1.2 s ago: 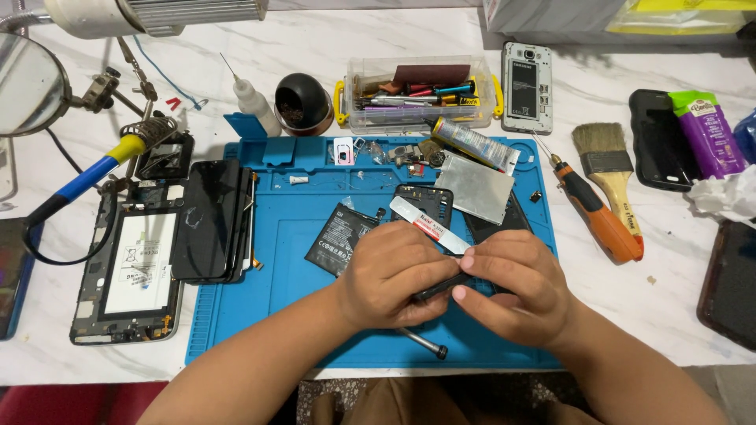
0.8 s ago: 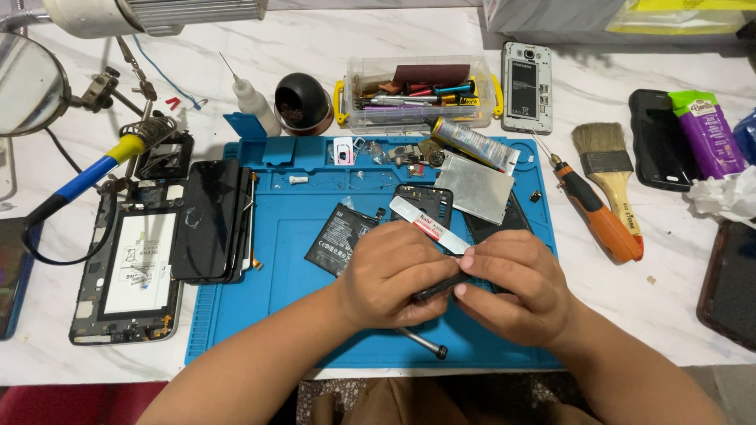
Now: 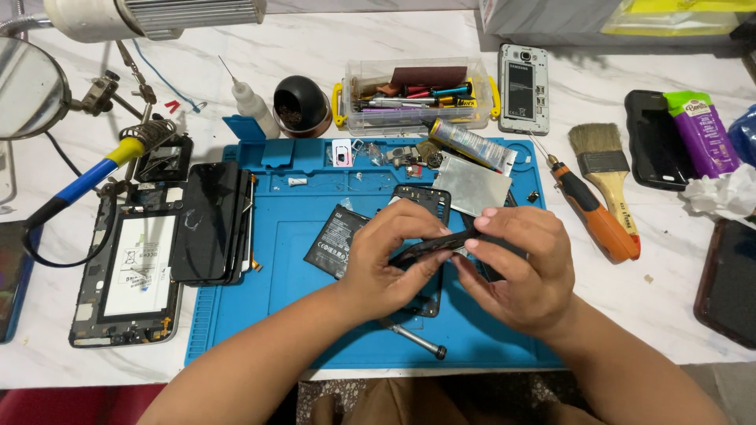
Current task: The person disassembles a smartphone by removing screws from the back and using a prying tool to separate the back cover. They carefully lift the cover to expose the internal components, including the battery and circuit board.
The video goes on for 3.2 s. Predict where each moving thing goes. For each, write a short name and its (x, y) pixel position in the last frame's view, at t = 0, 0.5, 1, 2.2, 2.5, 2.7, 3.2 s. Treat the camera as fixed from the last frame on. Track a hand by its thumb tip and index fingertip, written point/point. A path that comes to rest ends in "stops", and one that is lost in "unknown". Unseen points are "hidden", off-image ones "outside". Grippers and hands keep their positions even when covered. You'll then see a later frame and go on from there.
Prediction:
black smartphone with exposed internals: (451, 244) (400, 196) (410, 205) (442, 234) (441, 232) (441, 237) (447, 246)
flat metal prying tool: (432, 229) (432, 229) (441, 234) (566, 286) (513, 310) (516, 320) (518, 329)
left hand: (449, 247)/(447, 237) (394, 171)/(396, 168) (406, 181)/(409, 181) (442, 238)/(437, 230) (442, 240)/(437, 231) (443, 244)/(436, 235) (451, 254)/(447, 243)
right hand: (454, 251)/(468, 244) (453, 225)/(451, 212) (452, 243)/(444, 212) (528, 267)/(546, 265) (500, 294)/(496, 287) (497, 299)/(496, 292) (500, 308)/(501, 299)

